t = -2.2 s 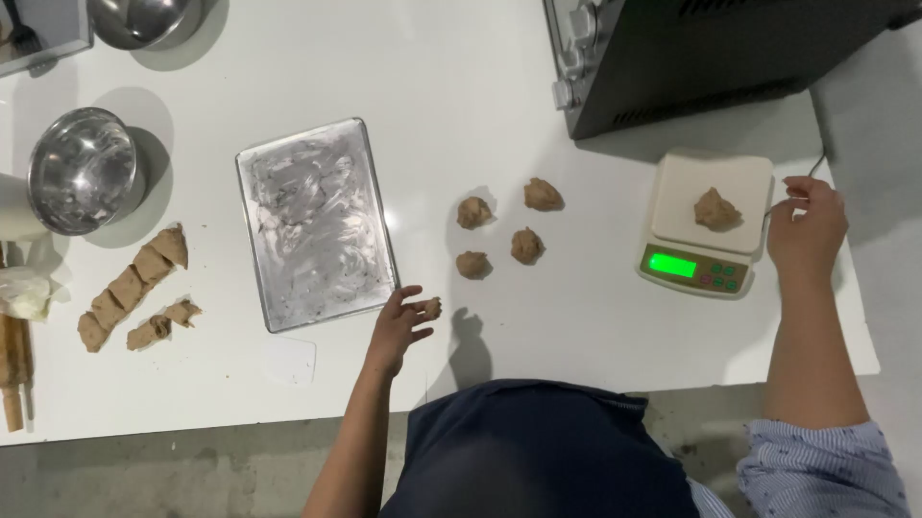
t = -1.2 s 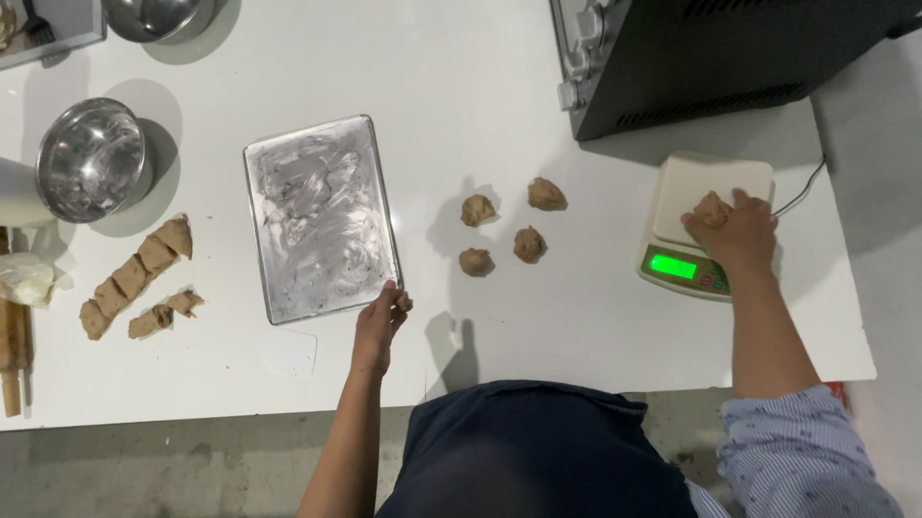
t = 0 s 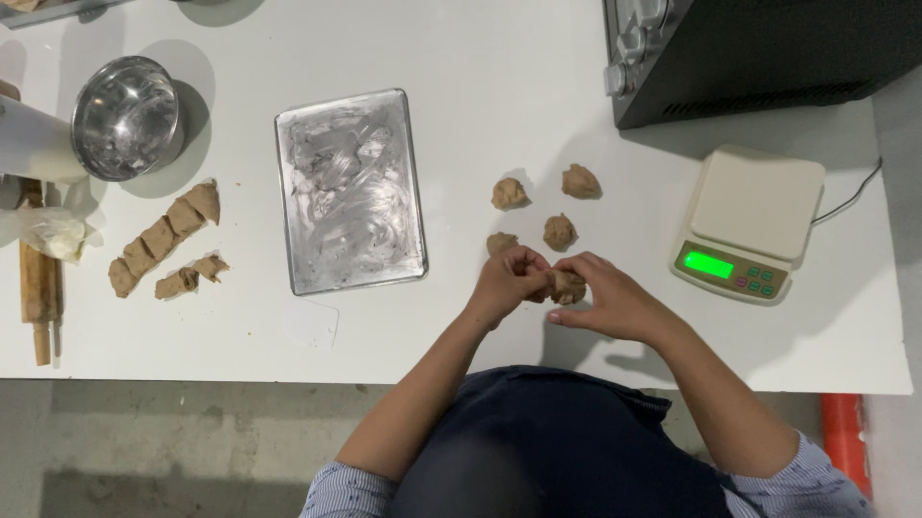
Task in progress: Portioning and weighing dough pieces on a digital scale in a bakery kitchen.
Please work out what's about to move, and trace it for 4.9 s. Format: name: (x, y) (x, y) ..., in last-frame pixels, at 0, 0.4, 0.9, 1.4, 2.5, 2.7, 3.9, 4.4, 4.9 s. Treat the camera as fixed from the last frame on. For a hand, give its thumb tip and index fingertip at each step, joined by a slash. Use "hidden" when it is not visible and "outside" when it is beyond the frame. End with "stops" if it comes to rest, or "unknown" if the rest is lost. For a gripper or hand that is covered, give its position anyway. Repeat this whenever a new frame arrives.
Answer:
brown dough lump: (566, 285) (571, 281) (582, 279) (657, 245) (754, 189) (754, 189) (483, 177) (459, 178) (459, 178)
small dough scrap: (537, 291) (523, 282) (526, 279) hidden (433, 282) (426, 286) (355, 319) hidden hidden
left hand: (549, 275)/(544, 271) (526, 264)/(525, 266) (517, 257)/(528, 244) (498, 266)/(492, 265) (440, 294)/(438, 283) (432, 287)/(425, 281) (338, 322)/(339, 311) (281, 281)/(255, 267) (267, 282)/(259, 277)
right hand: (551, 319)/(556, 270) (559, 298)/(562, 278) (577, 295)/(576, 274) (649, 261)/(657, 235) (824, 162)/(820, 161) (804, 166)/(808, 161) (501, 205)/(488, 179) (409, 253)/(412, 234) (381, 326)/(385, 304)

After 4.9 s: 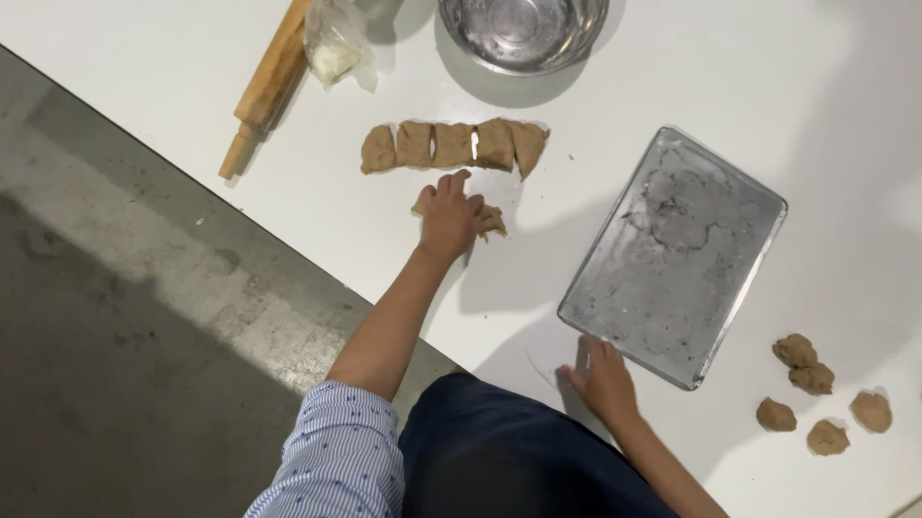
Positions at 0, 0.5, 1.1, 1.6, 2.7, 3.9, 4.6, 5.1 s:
brown dough lump: (491, 220) (491, 220) (491, 220) (491, 220) (498, 242) (485, 240) stops
brown dough piece: (426, 206) (429, 215) (432, 225) hidden (422, 230) stops
white plastic dough scraper: (555, 350) (555, 350) (510, 318) (441, 208) (508, 212) (425, 201) (547, 229) (493, 226)
left hand: (479, 217)/(477, 205) (463, 220)/(470, 198) (452, 236)/(442, 224) (445, 240)/(438, 222) (509, 252)/(487, 235) (436, 233)/(436, 225) (472, 241)/(472, 203) (489, 249)/(481, 222)
right hand: (565, 367)/(576, 346) (539, 371)/(561, 339) (528, 330)/(541, 311) (465, 219)/(463, 210) (526, 227)/(536, 211) (441, 226)/(447, 221) (563, 236)/(573, 223) (511, 251)/(515, 231)

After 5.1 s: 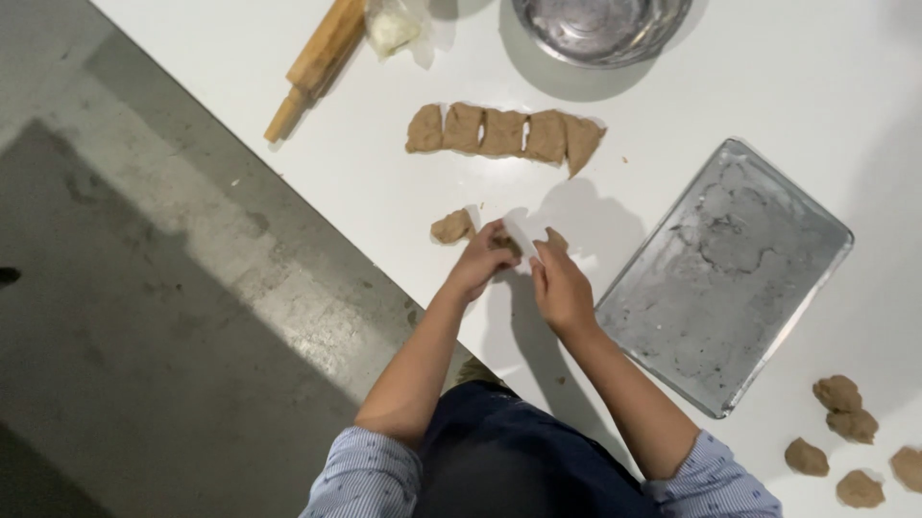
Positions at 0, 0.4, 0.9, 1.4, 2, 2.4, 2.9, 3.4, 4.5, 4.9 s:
brown dough lump: (507, 248) (528, 245) (551, 268) (642, 362) outside outside outside outside (635, 368) (565, 241)
white plastic dough scraper: (524, 239) (579, 240) (642, 296) hidden hidden hidden hidden hidden hidden hidden
left hand: (514, 254)/(508, 224) (527, 269)/(519, 228) (560, 263)/(556, 241) (644, 386)/(659, 339) outside/(817, 509) outside/(786, 494) (769, 510)/(763, 461) (765, 507)/(756, 460) (673, 384)/(672, 367) (587, 265)/(562, 214)
right hand: (537, 261)/(544, 240) (587, 249)/(593, 239) (649, 314)/(649, 310) (670, 432)/(695, 410) outside/(822, 508) outside outside outside (684, 437)/(706, 383) (625, 416)/(683, 383)

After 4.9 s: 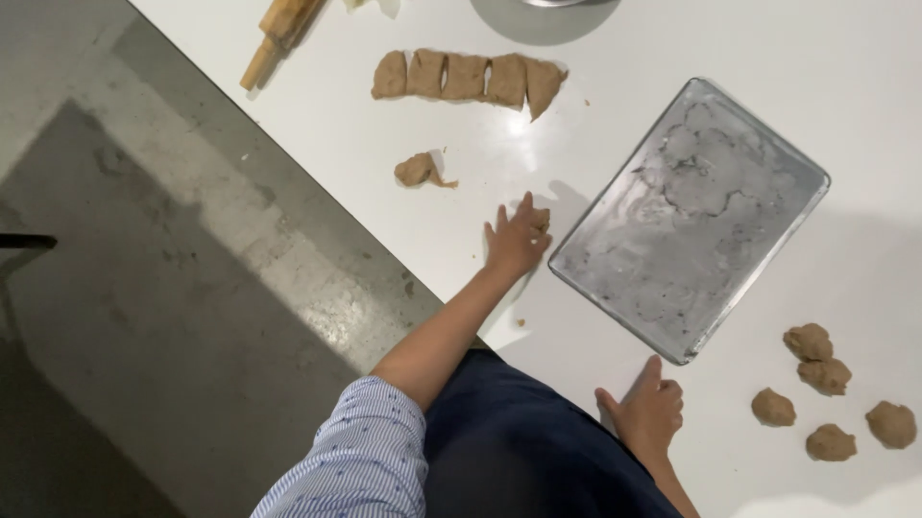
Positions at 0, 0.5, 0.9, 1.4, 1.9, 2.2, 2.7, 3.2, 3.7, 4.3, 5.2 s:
brown dough lump: (537, 222) (532, 220) (532, 220) (532, 220) (532, 220) (532, 220) (532, 220) (530, 219) (528, 220) (636, 304) (898, 491)
brown dough piece: (415, 170) (420, 153) (453, 108) (455, 167) hidden hidden hidden (458, 176) stops
white plastic dough scraper: hidden hidden hidden (632, 339) (469, 179) (452, 171) (554, 202) (574, 226) (586, 353) hidden hidden
left hand: (552, 241)/(526, 192) (426, 171)/(423, 152) (483, 150)/(473, 120) (461, 193)/(455, 167) (460, 196)/(461, 180) (458, 199)/(458, 185) (475, 195)/(484, 162) (525, 206)/(527, 198) (533, 220)/(529, 200) (646, 296)/(643, 290) (694, 380)/(687, 363)
right hand: (597, 394)/(658, 359) (605, 382)/(679, 356) (600, 399)/(682, 386) (631, 343)/(646, 344) (474, 172)/(486, 169) (466, 190)/(468, 181) (559, 196)/(565, 188) (583, 221)/(587, 219) (600, 356)/(609, 340) (664, 316)/(657, 295) (911, 502)/(917, 513)

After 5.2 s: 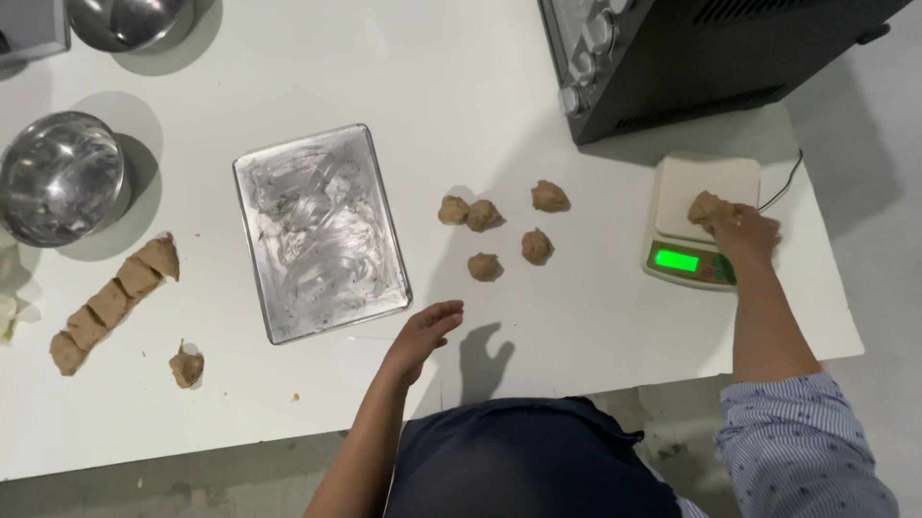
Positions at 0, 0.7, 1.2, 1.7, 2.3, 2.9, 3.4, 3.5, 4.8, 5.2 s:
brown dough lump: (707, 210) (691, 195) (706, 211) (605, 243) (527, 314) (481, 312) (480, 229) (476, 229) (452, 236) (452, 236)
brown dough piece: (186, 367) (186, 367) (186, 367) (186, 367) (186, 367) (186, 367) (186, 367) (191, 349) (211, 355) (234, 362)
white plastic dough scraper: hidden hidden hidden (376, 355) (376, 355) (376, 355) (376, 355) (376, 355) (279, 298) (189, 321)
left hand: (459, 318)/(464, 307) (410, 334)/(412, 322) (414, 339)/(419, 328) (474, 329)/(470, 308) (513, 317)/(510, 301) (448, 312)/(450, 307) (269, 343)/(254, 334) (248, 348)/(228, 341) (227, 357)/(194, 346) (235, 390)/(219, 386)
right hand: (706, 213)/(727, 211) (790, 236)/(793, 222) (710, 218)/(742, 196) (609, 252)/(618, 214) (517, 334)/(509, 300) (476, 312)/(476, 306) (489, 246)/(478, 200) (489, 243)/(474, 199) (325, 310)/(326, 278) (237, 322)/(235, 301)

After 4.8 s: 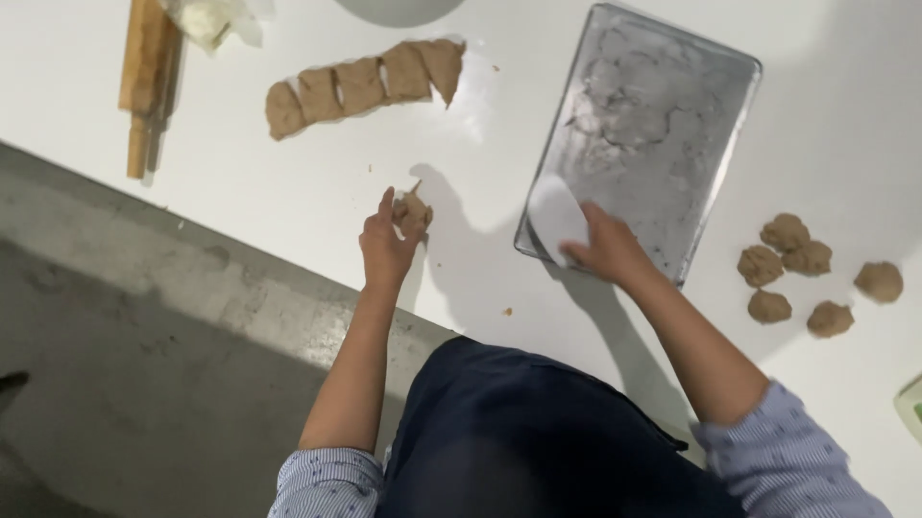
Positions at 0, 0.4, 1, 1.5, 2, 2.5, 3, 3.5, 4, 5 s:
brown dough piece: (412, 214) (402, 221) (420, 243) (635, 326) (778, 379) outside outside outside outside (709, 361)
white plastic dough scraper: (556, 219) (414, 161) (508, 271) (540, 287) (572, 303) (606, 320) stops
left hand: (418, 222)/(388, 187) (393, 254)/(369, 234) (416, 247)/(398, 222) (608, 330)/(632, 284) (787, 391)/(808, 340) (791, 390)/(786, 358) (763, 373)/(758, 343) (755, 372)/(748, 346) (733, 363)/(726, 335) (442, 220)/(433, 207)
right hand: (563, 247)/(579, 210) (435, 183)/(440, 156) (533, 281)/(540, 259) (612, 335)/(631, 294) (770, 374)/(752, 355) outside outside outside outside (684, 382)/(700, 334)

